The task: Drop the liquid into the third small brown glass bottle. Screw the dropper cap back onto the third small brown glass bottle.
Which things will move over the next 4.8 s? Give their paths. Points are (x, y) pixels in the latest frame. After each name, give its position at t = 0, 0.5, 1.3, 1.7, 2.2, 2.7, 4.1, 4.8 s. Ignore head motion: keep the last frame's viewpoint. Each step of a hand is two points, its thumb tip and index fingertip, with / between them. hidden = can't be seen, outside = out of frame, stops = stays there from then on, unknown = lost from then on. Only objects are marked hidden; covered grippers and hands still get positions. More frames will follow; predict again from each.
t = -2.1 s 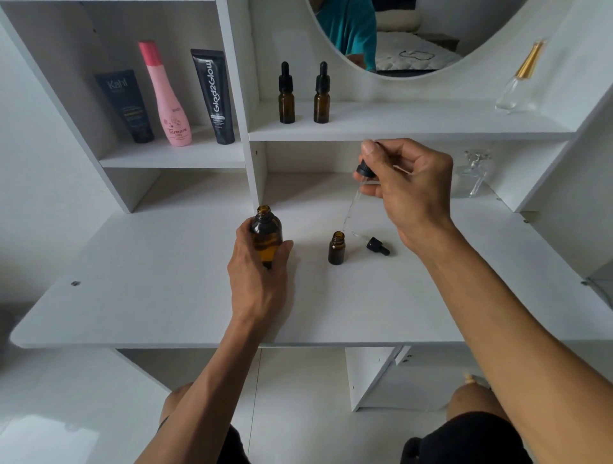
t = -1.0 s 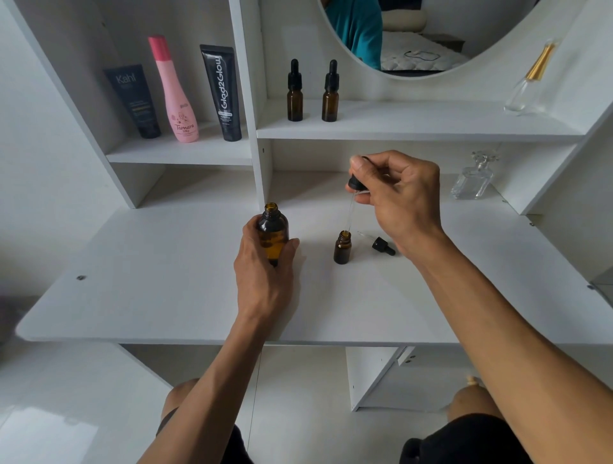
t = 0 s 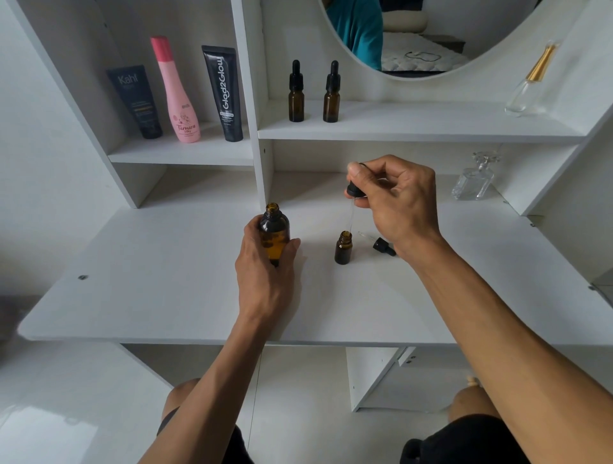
large black dropper cap with glass pipette: (356, 187) (356, 187) (315, 128) (281, 134) (276, 140) (272, 206) stops
left hand: (292, 239)/(266, 216) (292, 239)/(267, 216) (293, 240)/(266, 216) (294, 239)/(267, 215) (294, 238)/(267, 215) (292, 237)/(268, 215) (299, 243)/(255, 222) (354, 253)/(338, 236)
right hand: (354, 163)/(353, 176) (352, 164)/(353, 179) (317, 100)/(312, 105) (278, 107)/(275, 111) (273, 113)/(272, 119) (266, 187)/(267, 190) (350, 175)/(351, 175) (373, 250)/(382, 232)

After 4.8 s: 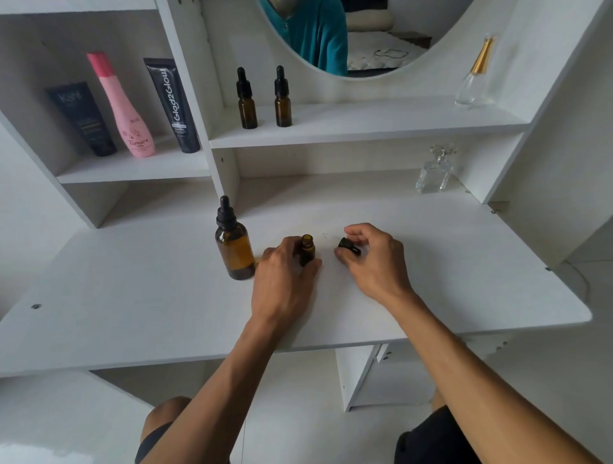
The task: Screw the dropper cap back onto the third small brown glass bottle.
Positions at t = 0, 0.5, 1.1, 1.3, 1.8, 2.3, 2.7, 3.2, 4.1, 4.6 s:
small black dropper cap with glass pipette: (348, 246) (340, 224) (320, 224) (307, 222) (305, 235) stops
left hand: (317, 256)/(301, 240) (316, 258)/(307, 251) stops
right hand: (337, 250)/(346, 232) (337, 230)/(336, 218) (316, 229)/(315, 215) (304, 229)/(301, 209) (305, 241)/(296, 223) (300, 244)/(297, 218) (304, 244)/(297, 218) (302, 244)/(299, 222) stops

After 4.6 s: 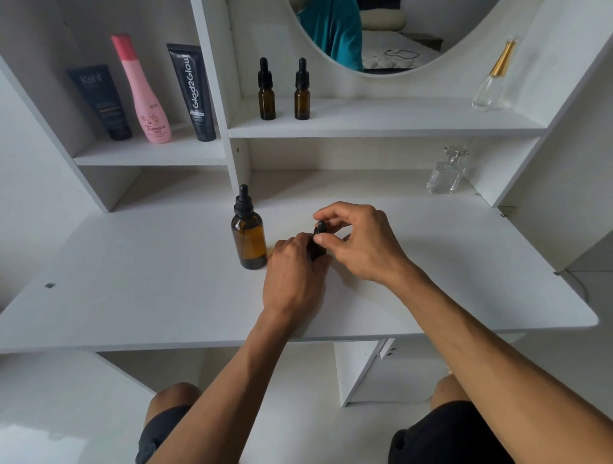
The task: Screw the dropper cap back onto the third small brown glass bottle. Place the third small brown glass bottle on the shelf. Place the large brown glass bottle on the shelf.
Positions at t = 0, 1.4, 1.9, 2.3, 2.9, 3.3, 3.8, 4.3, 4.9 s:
small brown glass bottle: (315, 250) (350, 115) (335, 106) stops
small black dropper cap with glass pipette: (320, 228) (363, 80) (340, 74) stops
left hand: (323, 247)/(317, 245) (340, 245)/(317, 220) (341, 246)/(317, 219) (342, 246)/(317, 219) (342, 246)/(317, 220) (341, 246)/(318, 220) (314, 260)/(305, 264) (271, 243)/(237, 213) (266, 238)/(245, 217)
right hand: (319, 236)/(316, 218) (354, 86)/(360, 84) (333, 80)/(338, 76) (334, 82)/(340, 72) (326, 95)/(342, 69) (334, 116)/(361, 77) (312, 217)/(315, 200) (234, 196)/(244, 168) (233, 203)/(234, 187)

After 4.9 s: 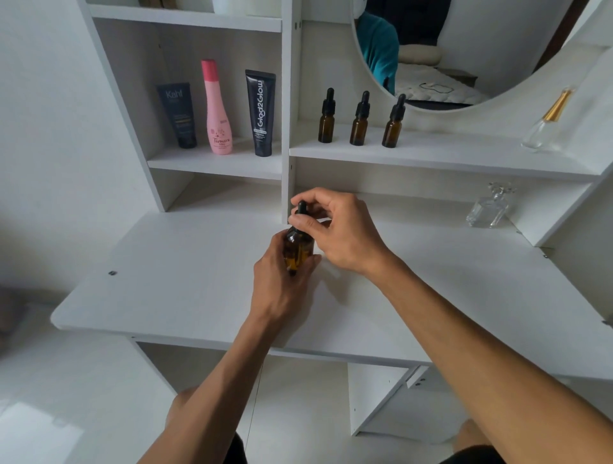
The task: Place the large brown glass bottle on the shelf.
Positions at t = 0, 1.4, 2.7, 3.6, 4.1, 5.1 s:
right hand: (292, 216)/(293, 202) (289, 222)/(295, 197) (291, 223)/(296, 198) (292, 222)/(297, 199) (289, 224)/(296, 204) (368, 254)/(379, 234)

